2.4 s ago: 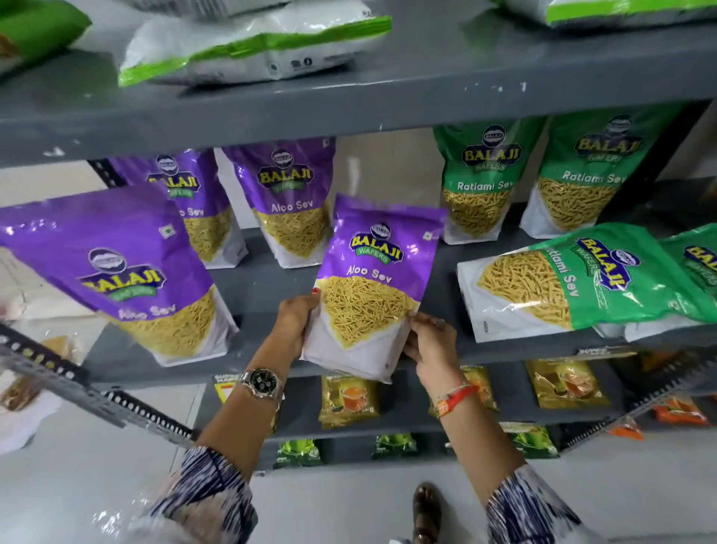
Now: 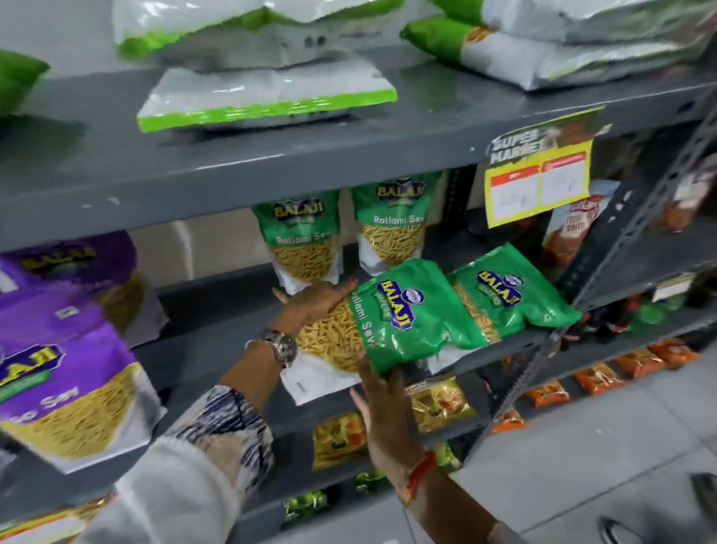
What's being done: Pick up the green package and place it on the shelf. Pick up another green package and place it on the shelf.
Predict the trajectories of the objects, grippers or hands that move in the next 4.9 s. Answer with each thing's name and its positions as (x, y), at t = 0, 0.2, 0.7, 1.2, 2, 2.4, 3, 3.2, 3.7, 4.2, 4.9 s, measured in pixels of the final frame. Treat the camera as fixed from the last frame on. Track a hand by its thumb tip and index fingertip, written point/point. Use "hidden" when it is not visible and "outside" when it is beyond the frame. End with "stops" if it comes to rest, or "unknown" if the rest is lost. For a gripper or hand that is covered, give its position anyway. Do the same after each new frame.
green Balaji Ratlami Sev pouch: (372, 325) (377, 323) (356, 346) (354, 386) (320, 302) (313, 301) stops
green Balaji Ratlami Sev pouch: (493, 303) (493, 303) (493, 303) (493, 303) (493, 303) (493, 303) (493, 303) (493, 303) (476, 305) (471, 311) (495, 347)
left hand: (362, 279)/(347, 304) (372, 287)/(368, 305) (318, 329)/(328, 342) (331, 449)/(321, 382) (283, 315)/(295, 306) (274, 317)/(286, 298) (405, 366)/(411, 365) (446, 290)/(445, 281) (460, 270)/(453, 284) (417, 310)/(418, 309) (410, 378)/(425, 381)

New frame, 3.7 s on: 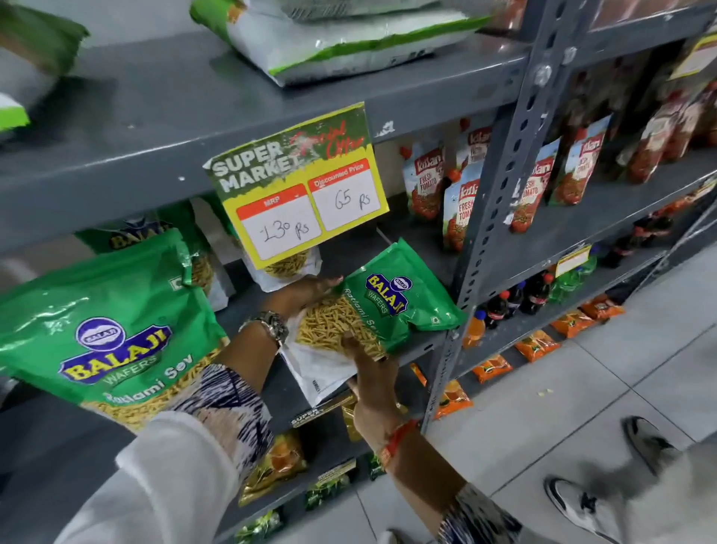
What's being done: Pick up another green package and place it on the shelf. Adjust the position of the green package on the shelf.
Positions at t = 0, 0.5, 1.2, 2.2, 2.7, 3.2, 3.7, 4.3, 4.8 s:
green Balaji Ratlami Sev pouch: (123, 353) (123, 353) (123, 353) (123, 353) (123, 353) (123, 353) (123, 353) (162, 362) (175, 350)
green Balaji Ratlami Sev pouch: (364, 316) (348, 329) (336, 387) (326, 276) (332, 282) (334, 282) (341, 279) stops
left hand: (346, 279)/(346, 292) (293, 335)/(297, 332) (248, 437)/(255, 444) (274, 309)/(277, 301) (311, 323)/(304, 307) (294, 348)/(283, 327) (75, 436)/(66, 425) (127, 416)/(148, 375) (142, 399)/(159, 361)
right hand: (342, 338)/(371, 338) (381, 350)/(379, 345) (398, 444)/(391, 399) (357, 300)/(362, 274) (345, 331)/(352, 286) (358, 334)/(389, 293) (208, 402)/(232, 353) (219, 376)/(238, 354) (230, 366)/(239, 345)

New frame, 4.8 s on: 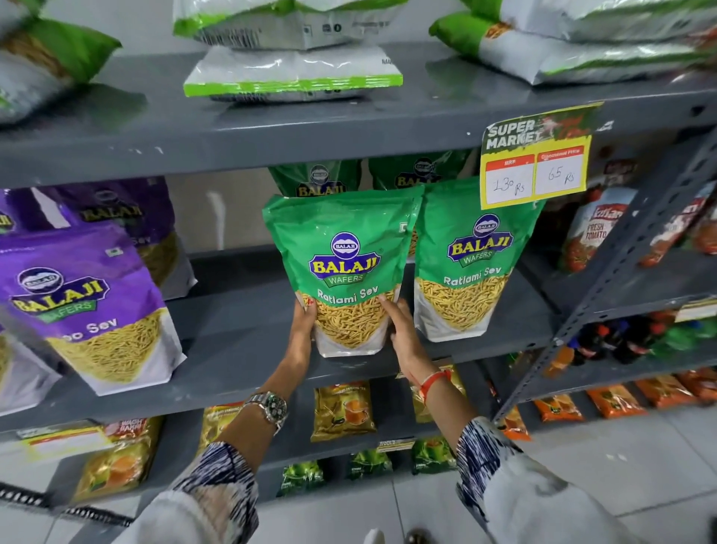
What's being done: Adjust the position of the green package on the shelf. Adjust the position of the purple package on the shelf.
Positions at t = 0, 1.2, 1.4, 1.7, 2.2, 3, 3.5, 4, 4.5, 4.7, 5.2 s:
purple Balaji Aloo Sev pouch: (84, 316) (84, 316) (84, 316) (84, 316) (84, 316) (84, 316) (84, 316) (83, 310) (96, 306) (97, 308) (85, 312)
green Balaji Ratlami Sev pouch: (473, 260) (470, 259) (472, 260) (469, 255) (370, 321) stops
left hand: (325, 301)/(318, 285) (427, 331)/(418, 310) (435, 307)/(407, 291) (431, 305)/(406, 290) (318, 342)/(310, 334) (321, 301)/(303, 293) (232, 356)/(234, 337) (46, 378)/(46, 360) (84, 351)/(82, 334) (82, 351)/(82, 335) outside
right hand: (376, 301)/(375, 292) (497, 301)/(497, 298) (500, 289)/(494, 284) (495, 287)/(490, 281) (425, 327)/(423, 319) (375, 295)/(374, 287) (306, 362)/(310, 350) (151, 336)/(165, 322) (138, 330)/(163, 317) (139, 333)/(163, 320) (149, 360)/(167, 349)

